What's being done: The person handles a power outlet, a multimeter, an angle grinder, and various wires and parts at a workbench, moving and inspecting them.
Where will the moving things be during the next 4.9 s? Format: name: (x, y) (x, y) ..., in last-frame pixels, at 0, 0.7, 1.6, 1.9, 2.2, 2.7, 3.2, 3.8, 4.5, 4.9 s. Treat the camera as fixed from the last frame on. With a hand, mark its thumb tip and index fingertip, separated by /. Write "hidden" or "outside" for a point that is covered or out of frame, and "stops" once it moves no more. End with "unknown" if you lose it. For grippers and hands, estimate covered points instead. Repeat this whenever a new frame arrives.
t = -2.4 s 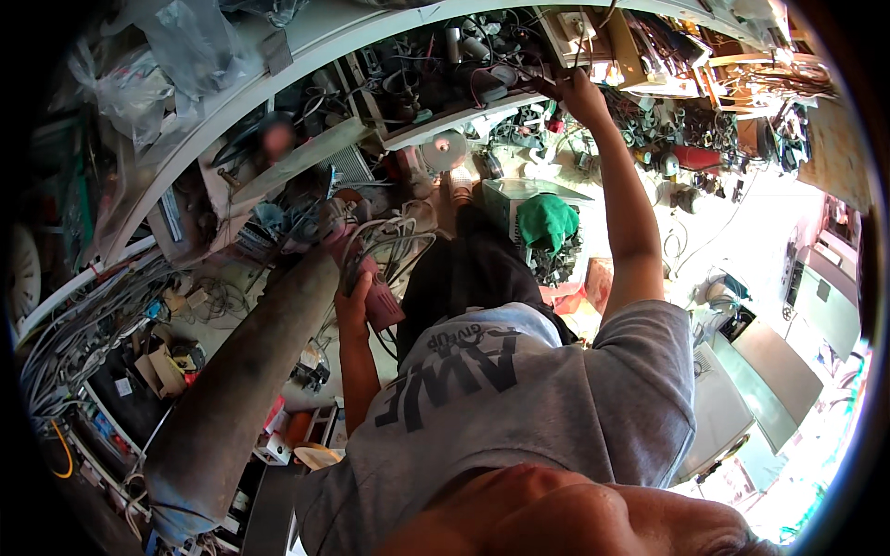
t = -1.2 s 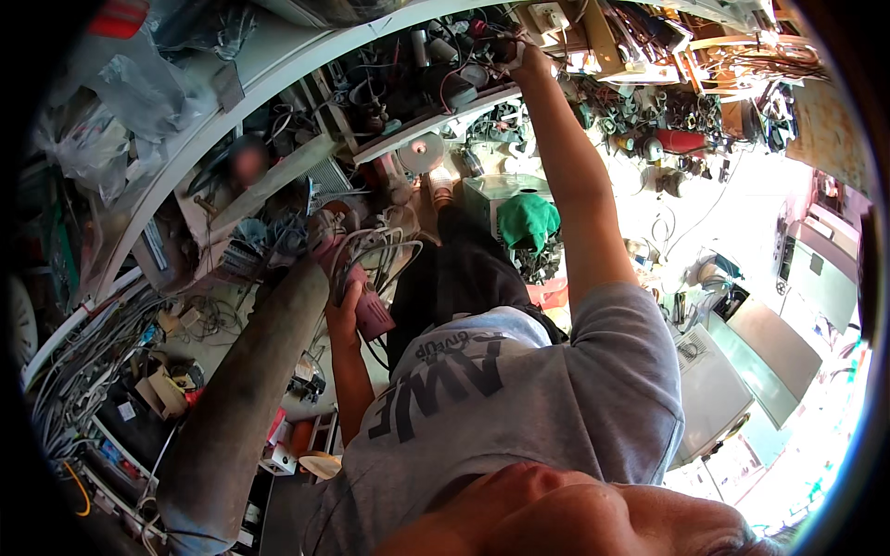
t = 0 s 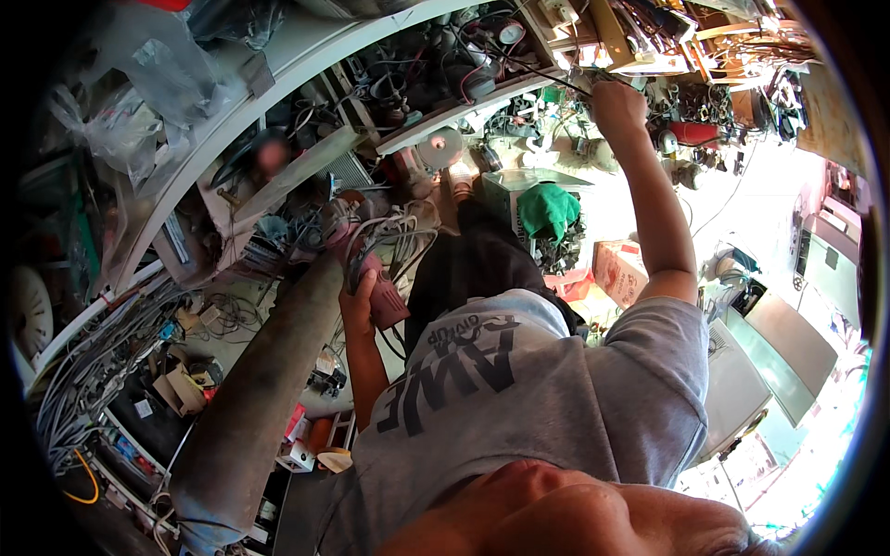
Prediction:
pink angle grinder with coiled cord: (366, 272) (354, 283) (354, 273) (355, 273) (351, 268) (357, 259) (356, 270) (363, 274) (373, 259) (375, 254)
thin bent copper tube: (542, 74) (519, 71) (489, 75) (556, 82) (610, 85) outside hidden hidden hidden hidden
left hand: (370, 272)/(365, 261) (353, 283)/(351, 275) (355, 271)/(355, 265) (355, 272)/(355, 265) (350, 265)/(350, 258) (360, 260)/(357, 251) (357, 271)/(356, 262) (360, 272)/(361, 267) (372, 255)/(370, 250) (374, 245)/(373, 240)
right hand: (602, 98)/(601, 101) (563, 92)/(552, 98) (461, 110)/(456, 121) (516, 111)/(514, 111) (555, 144)/(555, 132) outside outside (619, 70)/(621, 71) (579, 101)/(580, 101) (580, 214)/(581, 207)

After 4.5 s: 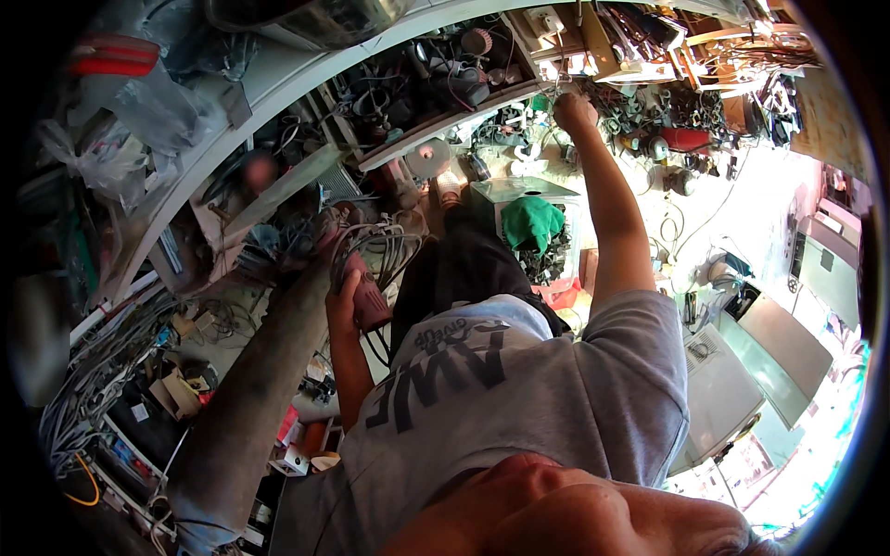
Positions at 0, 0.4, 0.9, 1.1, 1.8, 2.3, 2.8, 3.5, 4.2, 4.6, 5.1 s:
pink angle grinder with coiled cord: (356, 275) (357, 271) (353, 268) (349, 282) (344, 343) (334, 347) (331, 346) (330, 321) (400, 243) (459, 223) (459, 228)
small white rag: hidden hidden hidden hidden (305, 303) (283, 321) (251, 277) hidden hidden (481, 251) (478, 247)
left hand: (354, 271)/(354, 266) (355, 262)/(356, 257) (354, 266)/(356, 260) (349, 280)/(353, 274) (340, 341)/(341, 331) (331, 347)/(334, 338) (327, 347)/(333, 339) (327, 322)/(330, 313) (419, 272)/(391, 247) (366, 174)/(363, 163) (348, 88)/(345, 77)
right hand: (561, 111)/(562, 111) (562, 225)/(563, 218) (539, 242)/(540, 240) (484, 233)/(477, 226) (266, 302)/(270, 299) (248, 319)/(252, 317) (225, 270)/(231, 276) (358, 286)/(367, 287) (398, 245)/(392, 241) (463, 228)/(452, 217) (467, 219)/(458, 220)

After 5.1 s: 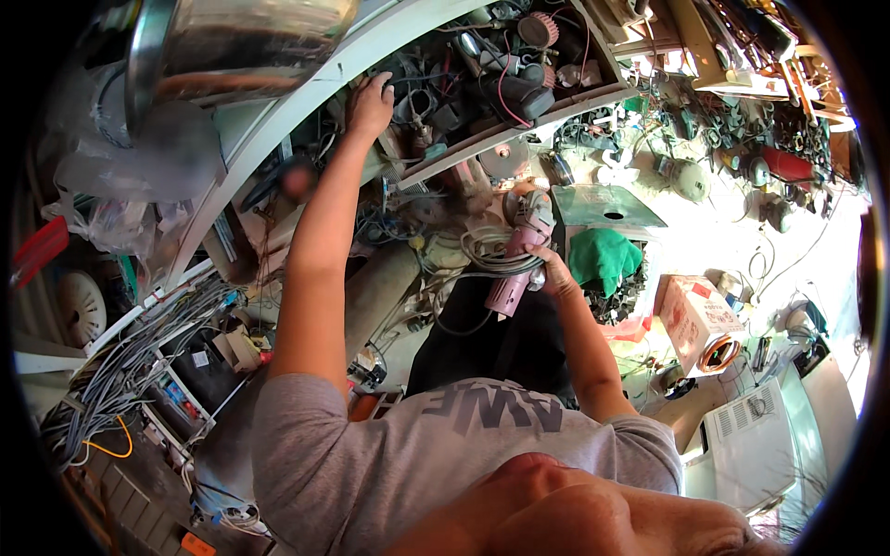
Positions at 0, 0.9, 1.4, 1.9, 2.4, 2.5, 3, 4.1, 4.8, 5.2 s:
pink angle grinder with coiled cord: (519, 254) (511, 273) (512, 277) stops
small white rag: (537, 279) (525, 297) stops
left hand: (390, 87)/(387, 74) (379, 62)/(380, 60) (434, 72)/(430, 66) (378, 57)/(384, 58) (377, 61)/(386, 45) (410, 69)/(420, 38) (429, 66)/(443, 56) (457, 71)/(458, 68) (337, 53)/(333, 49) (396, 123)/(369, 90)
right hand: (528, 246)/(519, 245) (521, 268)/(510, 267) (523, 272)/(511, 270) (525, 272)/(514, 269) stops

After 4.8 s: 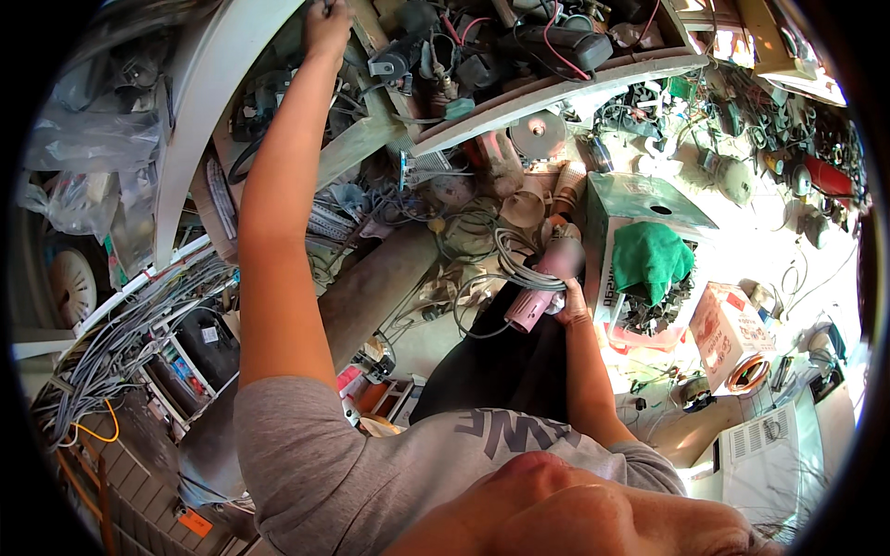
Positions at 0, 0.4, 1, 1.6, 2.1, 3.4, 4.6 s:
black cylindrical capacitor: (396, 57) (398, 63) (387, 54) (322, 121) (341, 157) (352, 165) (334, 39)
left hand: (345, 1)/outside (413, 79)/(382, 41) (402, 63)/(368, 40) (321, 131)/(327, 84) (336, 167)/(356, 120) (354, 178)/(361, 135) (332, 72)/(353, 41)

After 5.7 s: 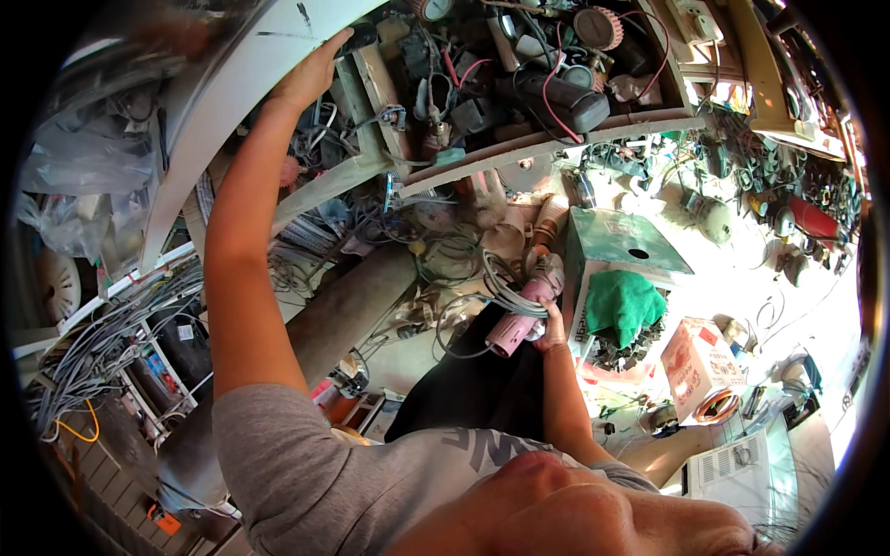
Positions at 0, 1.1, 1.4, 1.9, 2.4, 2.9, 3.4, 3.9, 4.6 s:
black cordless drill: hidden hidden hidden hidden hidden (411, 56) (406, 48) (385, 44) (404, 71)
left hand: (322, 60)/(345, 33) (358, 46)/(379, 24) (346, 27)/(350, 11) (360, 48)/(361, 33) (421, 101)/(409, 90) (426, 77)/(401, 58) (412, 73)/(401, 43) (380, 60)/(389, 47) (404, 64)/(390, 45)

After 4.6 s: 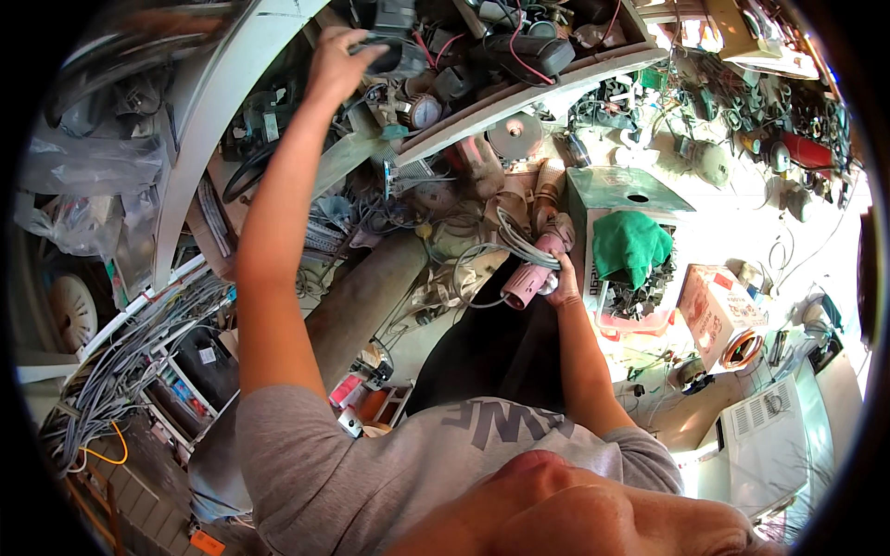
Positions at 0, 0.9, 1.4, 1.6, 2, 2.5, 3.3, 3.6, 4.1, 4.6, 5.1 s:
pink angle grinder with coiled cord: (541, 260) (538, 260) (538, 266) (540, 267) (573, 285) (641, 355) (648, 356) (655, 342) (600, 310) (622, 284) (694, 273)
black cordless drill: (381, 54) (448, 63) (350, 82) (356, 81) (475, 108) (579, 172) hidden hidden hidden hidden hidden
small white rag: (549, 285) (547, 286) (548, 292) (552, 298) (577, 327) (621, 392) hidden hidden hidden hidden hidden
left hand: (380, 47)/(365, 33) (446, 76)/(449, 56) (324, 74)/(360, 57) (333, 75)/(360, 57) (457, 126)/(459, 96) (580, 175)/(590, 154) (575, 203)/(572, 194) (471, 237)/(470, 231) (477, 243)/(477, 230) (474, 128)/(473, 111) (502, 70)/(515, 30)
right hand: (555, 250)/(541, 250) (551, 251)/(540, 253) (551, 258)/(540, 259) (551, 263)/(540, 260) (579, 292)/(564, 286) (639, 366)/(627, 350) (656, 363)/(642, 345) (657, 356)/(646, 340) (612, 321)/(590, 297) (646, 287)/(621, 263) (697, 293)/(685, 267)

